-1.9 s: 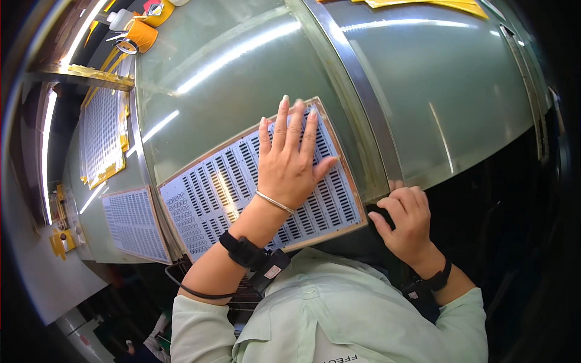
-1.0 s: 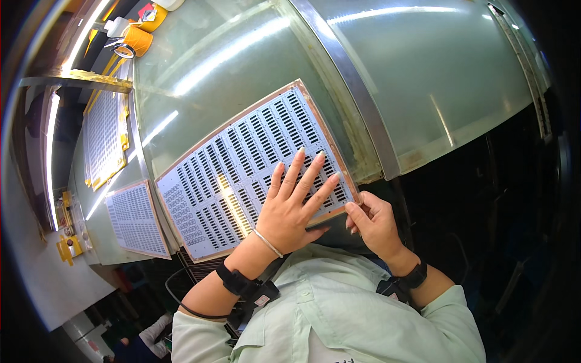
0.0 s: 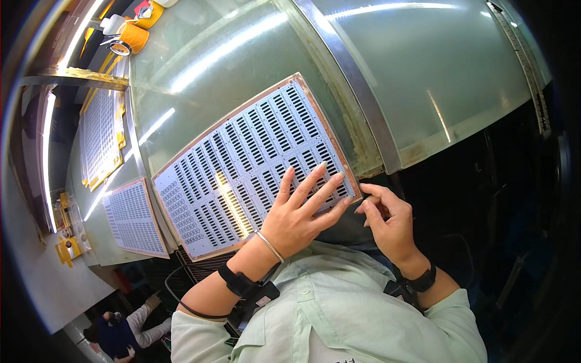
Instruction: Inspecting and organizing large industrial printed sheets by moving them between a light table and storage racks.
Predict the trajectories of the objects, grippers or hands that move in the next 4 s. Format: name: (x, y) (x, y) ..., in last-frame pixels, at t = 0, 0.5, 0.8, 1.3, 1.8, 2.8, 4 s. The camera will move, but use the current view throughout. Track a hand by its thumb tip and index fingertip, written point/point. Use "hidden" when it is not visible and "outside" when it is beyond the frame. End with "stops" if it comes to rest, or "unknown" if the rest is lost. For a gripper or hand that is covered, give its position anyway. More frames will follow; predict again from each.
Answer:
copper-edged panel with black slot pattern: (251, 169) (252, 169) (250, 168) (239, 168) (235, 164) (241, 163) (256, 167)
left hand: (323, 217)/(349, 200) (323, 215)/(350, 200) (323, 220)/(347, 197) (304, 166)/(279, 124) (297, 163)/(265, 125) (296, 110)/(280, 79) (186, 196)/(173, 191)
right hand: (367, 204)/(363, 187) (372, 205)/(367, 190) (363, 202)/(359, 199) (341, 177)/(349, 165) (327, 150)/(328, 91) (321, 136)/(305, 98) (372, 188)/(375, 189)

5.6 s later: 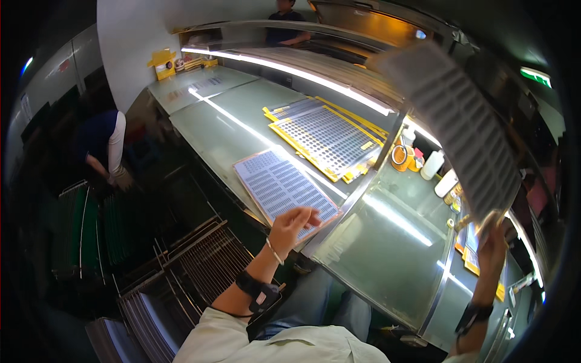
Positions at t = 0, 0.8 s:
left hand: (306, 209)/(317, 213) (295, 244)/(296, 254)
right hand: (497, 231)/(496, 217) (421, 54)/(412, 51)

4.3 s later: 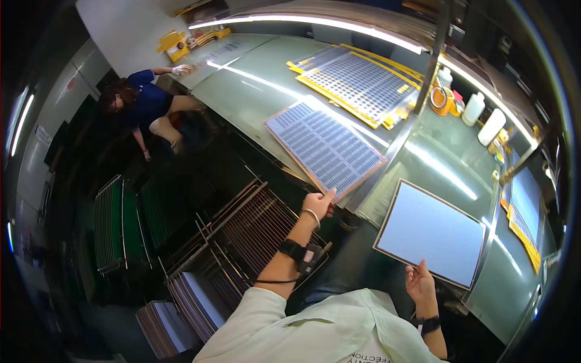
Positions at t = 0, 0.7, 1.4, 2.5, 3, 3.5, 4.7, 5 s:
copper-edged pale blue panel: (325, 147) (324, 164) (320, 170) (316, 162) stops
clear film with fine pattern and crosses: (325, 147) (323, 164) hidden (430, 235) (431, 235) (430, 235) stops
left hand: (333, 188)/(330, 204) (309, 194)/(328, 199) (308, 193)/(311, 194) (381, 216)/(379, 221) (375, 217)/(376, 210) (379, 210)/(377, 207) (394, 187)/(392, 174) (394, 186)/(394, 173)
right hand: (426, 258)/(416, 266) (341, 232)/(343, 213) (385, 149)/(382, 152) (466, 285)/(466, 287) (461, 290)/(463, 292) (460, 288)/(463, 290) (461, 293)/(464, 297) (461, 293)/(464, 296)

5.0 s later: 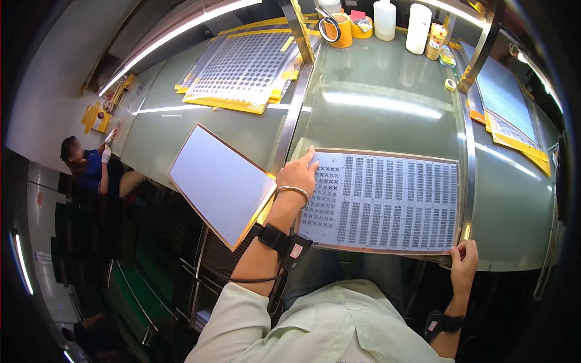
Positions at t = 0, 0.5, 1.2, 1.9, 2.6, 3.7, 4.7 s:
clear film with fine pattern and crosses: (381, 201) (386, 203) (389, 200) (392, 199) (394, 200) (380, 201) (379, 199)
left hand: (316, 164)/(312, 148) (310, 166)/(305, 148) (307, 165)/(305, 147) (306, 171)/(303, 154) (321, 182)/(304, 153) (306, 235)/(310, 244) (305, 234)/(310, 239)
right hand: (455, 250)/(460, 253) (452, 249)/(457, 251) (450, 248)/(457, 225) (451, 191)/(457, 168) (449, 196)/(455, 172) (446, 229)/(450, 208) (432, 238)/(445, 213)

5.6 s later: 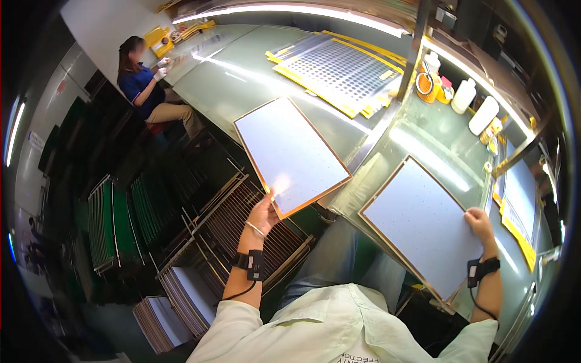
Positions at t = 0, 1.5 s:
copper-edged pale blue panel: (290, 154) (284, 183)
left hand: (271, 189)/(281, 193) (248, 210)/(271, 200)
right hand: (466, 216)/(467, 214) (286, 259)/(284, 249)

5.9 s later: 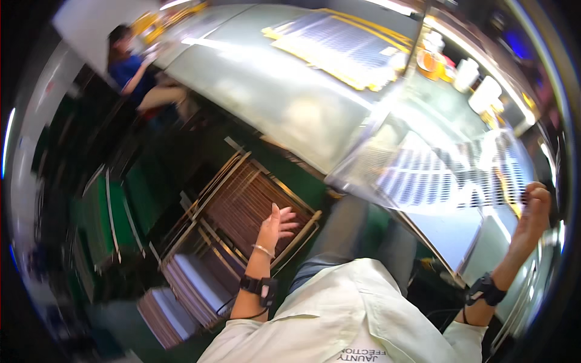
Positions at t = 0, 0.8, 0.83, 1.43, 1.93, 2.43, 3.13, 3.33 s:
copper-edged pale blue panel: (436, 218) (436, 218) (436, 218) (436, 218) (436, 218) (433, 203) stops
clear film with black slots and circles: (436, 171) (434, 205) (435, 206) (431, 204) stops
left hand: (272, 209)/(284, 212) (371, 181)/(370, 180) (371, 180)/(370, 179) (372, 185)/(367, 182) (367, 188)/(363, 183) (368, 189)/(382, 182) (406, 160)/(406, 139) (407, 160)/(408, 138)
right hand: (531, 202)/(528, 191) (448, 273)/(450, 276) (449, 273)/(450, 276) (447, 272)/(446, 277) (446, 273)/(445, 278) (463, 250)/(471, 238) (471, 228)/(478, 217) (470, 228)/(478, 217)

